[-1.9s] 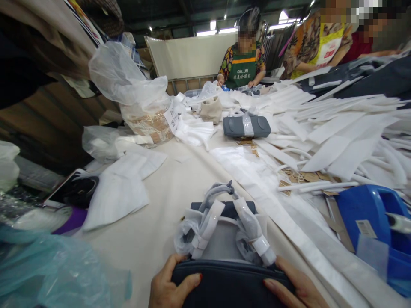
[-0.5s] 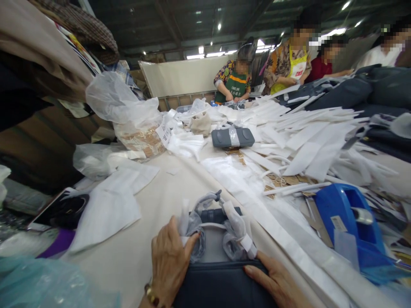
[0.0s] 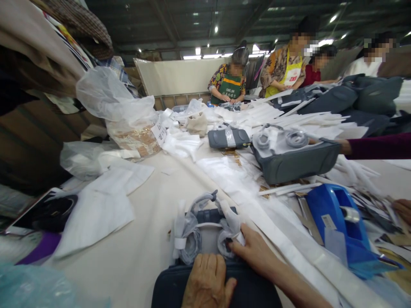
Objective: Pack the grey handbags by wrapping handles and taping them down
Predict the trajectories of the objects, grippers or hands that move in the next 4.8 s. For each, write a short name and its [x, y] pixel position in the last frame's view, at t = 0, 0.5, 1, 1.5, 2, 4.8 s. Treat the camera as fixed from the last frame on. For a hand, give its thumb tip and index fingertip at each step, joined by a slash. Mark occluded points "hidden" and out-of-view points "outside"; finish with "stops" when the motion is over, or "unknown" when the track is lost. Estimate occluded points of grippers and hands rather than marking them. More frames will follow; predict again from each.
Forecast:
grey handbag with wrapped handles: [212, 269] [209, 267] [214, 261] [217, 233] [217, 248] hidden
left hand: [227, 274]/[222, 259] [224, 263]/[221, 265] [210, 213]/[218, 213] [207, 212]/[209, 214] [210, 207]/[211, 213] unknown
right hand: [232, 244]/[233, 240] [248, 261]/[245, 241] [248, 272]/[237, 250] [283, 265]/[275, 251] [397, 260]/[389, 238] [186, 184]/[177, 181]

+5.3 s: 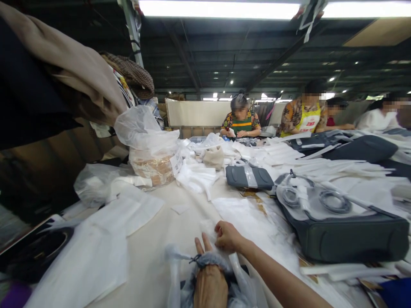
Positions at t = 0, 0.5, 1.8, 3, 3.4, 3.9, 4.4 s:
grey handbag with wrapped handles: [215, 298] outside outside outside outside outside outside
translucent wrapping strip: [211, 231] [227, 273] outside outside outside outside outside
left hand: [211, 261]/[207, 236] [212, 269]/[222, 281] outside outside unknown
right hand: [211, 240]/[212, 237] [233, 278]/[224, 276] outside unknown

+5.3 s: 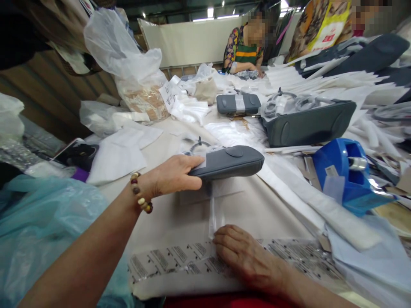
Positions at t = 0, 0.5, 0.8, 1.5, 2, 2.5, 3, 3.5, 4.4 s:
grey handbag with wrapped handles: [218, 164] [217, 165] [212, 184] [213, 198] [212, 199] [212, 199] [213, 199] [214, 201] [211, 199]
translucent wrapping strip: [214, 214] [211, 214] [204, 176] [206, 184] [206, 187] [206, 188] [208, 185] [208, 186] [208, 189]
left hand: [196, 178]/[204, 172] [196, 175]/[202, 170] [205, 213]/[210, 182] [217, 237]/[215, 201] [207, 238]/[214, 207] [209, 214]/[212, 192] [215, 223]/[212, 192] [214, 224]/[214, 191] [205, 221]/[214, 198]
right hand: [222, 256]/[215, 261] [218, 255]/[209, 263] [225, 261]/[215, 271] [230, 276]/[210, 263] [236, 256]/[216, 248] [226, 259]/[216, 254] [222, 257]/[212, 254] [219, 265]/[211, 273] [212, 209]/[210, 216]

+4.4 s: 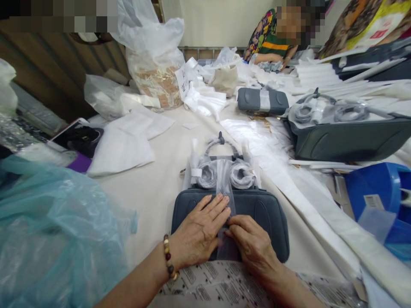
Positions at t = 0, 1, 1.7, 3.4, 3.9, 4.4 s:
translucent wrapping strip: [225, 201] [225, 207] [222, 210] [226, 214] [225, 211] [226, 211]
left hand: [218, 238]/[231, 213] [219, 249]/[227, 241] [213, 252]/[231, 250] [219, 249]/[229, 241] [217, 250]/[227, 242] [217, 251]/[226, 244]
right hand: [230, 229]/[228, 237] [232, 230]/[225, 238] outside unknown

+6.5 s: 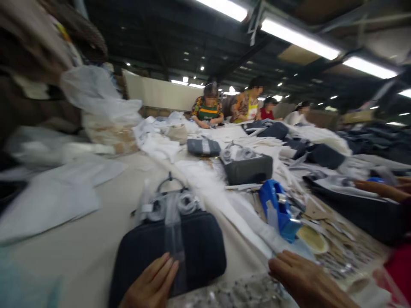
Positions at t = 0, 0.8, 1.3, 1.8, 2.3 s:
translucent wrapping strip: [174, 240] [173, 242] [172, 245] [171, 242] [173, 248]
left hand: [157, 295]/[177, 276] [163, 293]/[175, 271] [161, 291]/[175, 271] [160, 295]/[172, 288] [125, 295]/[109, 266]
right hand: [277, 272]/[278, 287] [172, 252]/[171, 257] [172, 243]/[172, 230] [185, 290]/[163, 279] [214, 270]/[215, 243]

